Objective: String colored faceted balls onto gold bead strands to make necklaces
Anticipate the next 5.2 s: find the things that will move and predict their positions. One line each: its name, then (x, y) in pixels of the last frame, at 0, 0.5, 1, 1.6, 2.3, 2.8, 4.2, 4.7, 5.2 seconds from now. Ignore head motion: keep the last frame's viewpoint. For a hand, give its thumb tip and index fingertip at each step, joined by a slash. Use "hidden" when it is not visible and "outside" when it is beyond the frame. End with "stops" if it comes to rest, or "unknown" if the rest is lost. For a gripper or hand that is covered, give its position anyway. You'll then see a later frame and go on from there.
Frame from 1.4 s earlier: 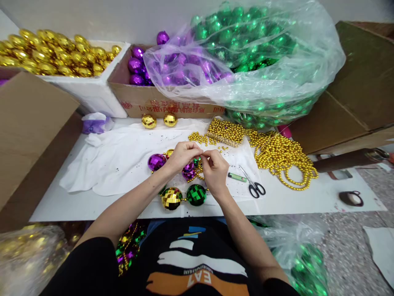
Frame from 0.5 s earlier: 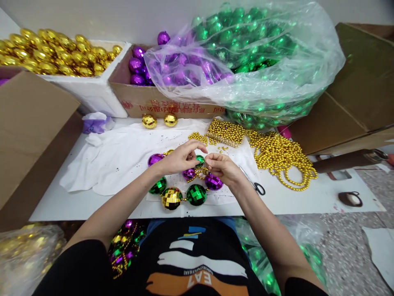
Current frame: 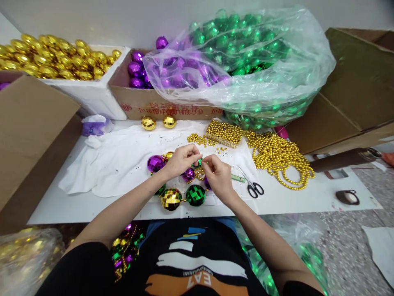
necklace of purple, green and gold faceted balls on a gold bead strand: (185, 180) (185, 180) (185, 181) (187, 179) (187, 179) (189, 176) (180, 173) (165, 180) (146, 189)
left hand: (203, 156)/(198, 158) (201, 158)/(204, 150) (205, 160)/(204, 163) (204, 159)/(198, 157) (194, 157)/(196, 159) (188, 149)/(182, 151) (135, 137)/(138, 144) unknown
right hand: (203, 162)/(202, 165) (201, 163)/(204, 166) (204, 163)/(206, 165) (204, 163)/(202, 167) (191, 164)/(193, 159) (205, 153)/(209, 157) (190, 124)/(186, 129) unknown

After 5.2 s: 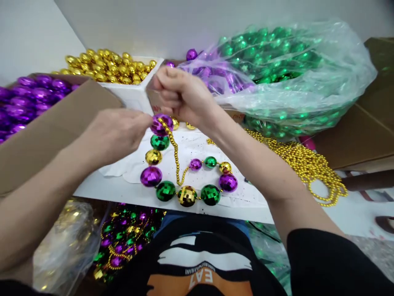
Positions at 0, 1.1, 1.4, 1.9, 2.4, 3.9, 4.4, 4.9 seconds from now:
necklace of purple, green and gold faceted balls on a gold bead strand: (182, 171) (189, 167) (190, 166) (190, 172) (186, 173) (189, 164) (194, 156) (196, 162)

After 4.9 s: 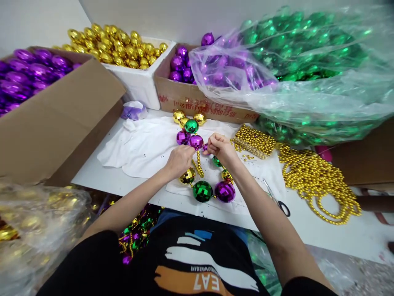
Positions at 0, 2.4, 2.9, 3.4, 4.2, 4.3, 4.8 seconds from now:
necklace of purple, green and gold faceted balls on a gold bead strand: (201, 163) hidden hidden (187, 162) (201, 193) (202, 195) (205, 199)

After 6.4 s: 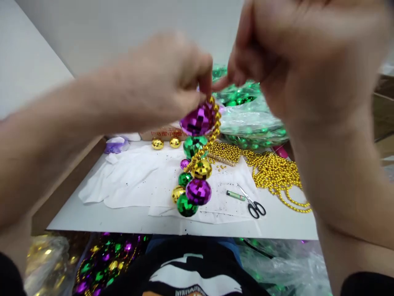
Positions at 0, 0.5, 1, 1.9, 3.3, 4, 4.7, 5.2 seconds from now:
necklace of purple, green and gold faceted balls on a gold bead strand: (197, 163) (189, 171) (183, 177) (190, 195) (197, 190) (185, 182) (180, 185) (175, 185)

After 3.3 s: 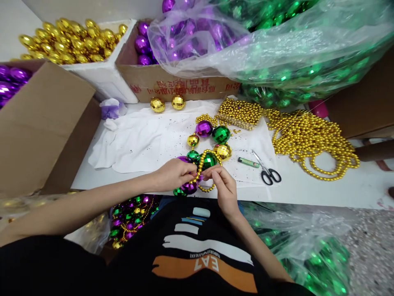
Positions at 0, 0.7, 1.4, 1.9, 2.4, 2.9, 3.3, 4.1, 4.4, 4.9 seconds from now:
necklace of purple, green and gold faceted balls on a gold bead strand: (203, 158) (188, 149) (183, 152) (176, 152) (183, 151) (181, 150) (186, 156) (194, 147) stops
left hand: (194, 177)/(190, 181) (169, 145)/(175, 147) (161, 160)/(163, 161) (146, 164)/(150, 167) (154, 152)/(155, 160) (171, 159)/(171, 156) (180, 148)/(179, 156) (181, 147)/(181, 149) (178, 147)/(176, 133) (177, 158)/(183, 153)
right hand: (213, 171)/(207, 175) (184, 155)/(179, 154) (175, 147)/(174, 152) (180, 152)/(181, 156) (180, 152)/(184, 159) (177, 154)/(180, 160) (196, 133)/(194, 127) (183, 151)/(181, 154) (181, 151)/(178, 153) (181, 158)/(181, 161)

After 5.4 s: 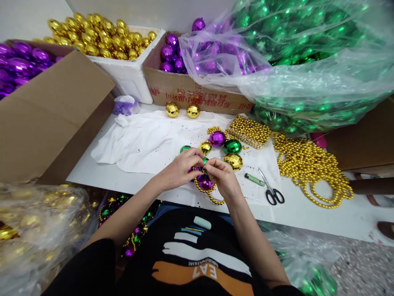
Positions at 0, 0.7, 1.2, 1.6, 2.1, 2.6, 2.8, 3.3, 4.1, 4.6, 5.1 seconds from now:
necklace of purple, green and gold faceted balls on a gold bead strand: (212, 160) (211, 160) (210, 163) (210, 163) (212, 169) (214, 174) (214, 174) (212, 176) (209, 178) stops
left hand: (201, 169)/(203, 169) (202, 157)/(200, 162) (203, 160)/(204, 153) (203, 156)/(203, 155) (207, 164)/(208, 158) (208, 169)/(209, 168) (207, 165)/(209, 168) (212, 167)/(213, 158) (212, 161)/(208, 162) (211, 161)/(205, 160) (204, 155)/(204, 158)
right hand: (205, 165)/(205, 167) (207, 163)/(206, 167) (207, 164)/(206, 167) (208, 166)/(203, 161) (205, 173)/(204, 178) (212, 165)/(213, 169) (211, 163)/(212, 167) (211, 163)/(214, 168) (213, 166)/(212, 172) (205, 163)/(206, 164) (204, 163)/(205, 166)

